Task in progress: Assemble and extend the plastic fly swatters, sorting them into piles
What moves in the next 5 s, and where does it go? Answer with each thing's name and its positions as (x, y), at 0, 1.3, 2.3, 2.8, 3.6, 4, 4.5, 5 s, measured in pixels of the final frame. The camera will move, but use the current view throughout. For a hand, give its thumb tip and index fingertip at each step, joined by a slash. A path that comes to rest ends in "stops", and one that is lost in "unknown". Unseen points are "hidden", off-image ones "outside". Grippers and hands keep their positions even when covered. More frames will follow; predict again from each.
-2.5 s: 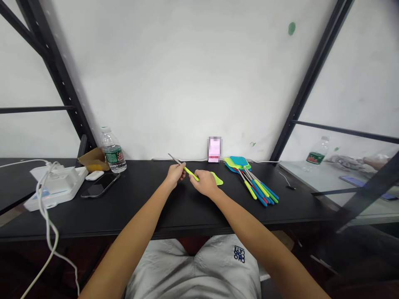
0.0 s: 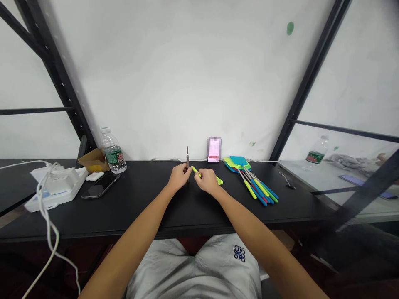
lime green swatter handle: (197, 173) (197, 165) (210, 165) (214, 161) hidden hidden hidden hidden
left hand: (192, 167)/(188, 174) (191, 168)/(189, 173) (193, 173)/(188, 177) (193, 174)/(188, 177) (194, 176)/(189, 179) (194, 177)/(189, 179) (195, 175)/(189, 178) (194, 171)/(188, 174)
right hand: (197, 173)/(200, 180) (200, 167)/(200, 168) (210, 162)/(210, 165) (214, 160)/(210, 167) (211, 163)/(212, 172) (209, 165)/(211, 173) (204, 165)/(207, 175) (205, 163)/(205, 173)

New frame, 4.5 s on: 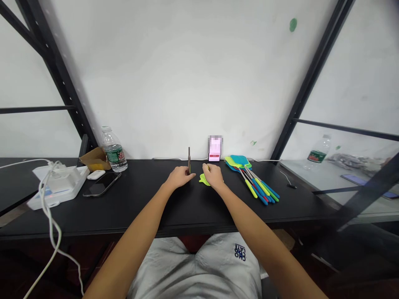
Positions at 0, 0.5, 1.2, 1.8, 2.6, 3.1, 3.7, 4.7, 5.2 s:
metal telescopic rod: (190, 162) (189, 161) (172, 159) (172, 161) (178, 161) (179, 158) (196, 170) (197, 174) (197, 175)
lime green swatter handle: hidden hidden (201, 167) (198, 168) (195, 170) (196, 173) (180, 188) hidden hidden
left hand: (195, 174)/(190, 177) (195, 169)/(189, 173) (175, 156)/(179, 161) (176, 158)/(177, 162) (187, 159)/(189, 165) (191, 160)/(190, 167) (199, 178)/(196, 181) (197, 185)/(195, 184) (197, 185)/(195, 185)
right hand: (205, 164)/(208, 174) (205, 162)/(206, 172) (207, 163)/(207, 167) (203, 165)/(204, 168) (197, 169)/(199, 171) (200, 167)/(201, 173) (210, 172)/(216, 171) (210, 172)/(213, 172) (210, 170)/(212, 173)

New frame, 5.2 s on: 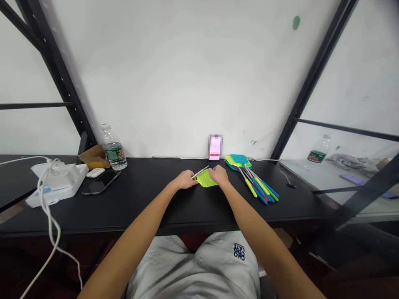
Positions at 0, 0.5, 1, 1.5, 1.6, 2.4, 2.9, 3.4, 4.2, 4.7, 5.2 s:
metal telescopic rod: (198, 174) (199, 171) (200, 170) (201, 170) (202, 170) (203, 174) (201, 173) (200, 174) (200, 174) (202, 165) (204, 165)
lime green swatter head: (207, 178) (210, 172) (221, 165) (222, 165) (223, 165) (224, 167) (221, 167) (220, 169) (219, 170) (221, 153) (224, 156)
left hand: (198, 184)/(195, 184) (199, 174)/(196, 180) (197, 172)/(195, 177) (198, 173)/(196, 177) (197, 173)/(196, 177) (198, 177)/(197, 181) (196, 176)/(194, 181) (194, 176)/(192, 181) (195, 176)/(192, 180) (197, 170)/(196, 175) (199, 171)/(198, 175)
right hand: (210, 169)/(213, 172) (215, 164)/(215, 168) (231, 159)/(228, 164) (233, 159)/(230, 164) (233, 159)/(230, 164) (232, 160)/(230, 164) (227, 160)/(226, 165) (223, 164)/(225, 168) (220, 165)/(224, 169) (210, 157)/(213, 166) (207, 161)/(213, 167)

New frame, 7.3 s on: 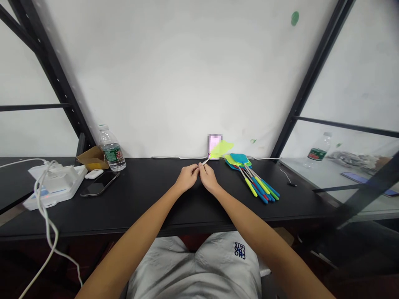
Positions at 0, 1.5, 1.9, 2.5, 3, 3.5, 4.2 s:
metal telescopic rod: (204, 163) (222, 148) (258, 170) (249, 171) stops
lime green swatter handle: hidden (227, 174) (271, 190) (263, 188) hidden hidden hidden
lime green swatter head: (221, 149) (215, 121) (246, 156) (240, 159) stops
left hand: (199, 169)/(199, 175) (193, 158)/(197, 167) (200, 165)/(200, 174) (202, 167)/(202, 176) stops
right hand: (200, 164)/(200, 171) (224, 166)/(229, 173) (262, 178)/(270, 184) (243, 174)/(258, 173) (244, 174)/(254, 172) (245, 168)/(254, 168) (248, 168)/(251, 170)

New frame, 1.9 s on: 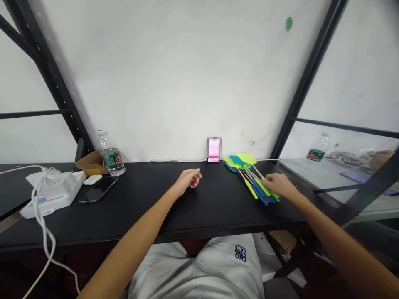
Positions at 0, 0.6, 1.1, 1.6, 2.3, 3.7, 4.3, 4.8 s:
metal telescopic rod: (258, 173) (249, 173) (248, 173) (248, 172) (249, 171) (198, 167) (202, 170) (207, 168)
lime green swatter handle: (272, 193) (264, 190) hidden hidden hidden (185, 189) (188, 181) (181, 176)
lime green swatter head: (246, 159) (241, 161) (240, 161) (241, 161) (242, 160) (209, 150) (220, 157) (231, 156)
left hand: (200, 169)/(200, 177) (203, 171)/(202, 180) (203, 171)/(203, 180) (204, 172)/(203, 182) (203, 172)/(203, 183) (200, 174)/(196, 179) (197, 178)/(194, 181) (187, 175)/(185, 177)
right hand: (262, 180)/(271, 186) (243, 176)/(258, 175) (244, 176)/(254, 174) (245, 170)/(254, 170) (249, 170)/(251, 173) (202, 157)/(200, 164) (210, 160)/(208, 163) (222, 157)/(219, 160)

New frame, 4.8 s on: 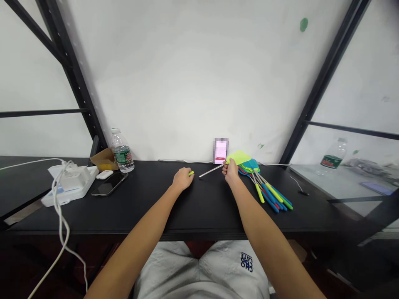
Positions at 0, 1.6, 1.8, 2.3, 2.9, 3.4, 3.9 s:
metal telescopic rod: (214, 169) (188, 188) (189, 189) (194, 190) (196, 190) (196, 192) (193, 192)
lime green swatter head: (238, 158) (208, 165) (209, 167) (212, 174) (216, 174) (220, 171) (220, 176)
left hand: (194, 175)/(191, 177) (202, 175)/(199, 181) (203, 175)/(199, 182) (206, 183)/(201, 189) (210, 182)/(204, 188) (213, 180)/(208, 188) (207, 177)/(204, 184)
right hand: (229, 159)/(226, 162) (205, 166)/(206, 169) (211, 163)/(213, 165) (214, 166)/(217, 170) (223, 160)/(221, 168) (229, 156)/(224, 164) (226, 164)/(227, 169)

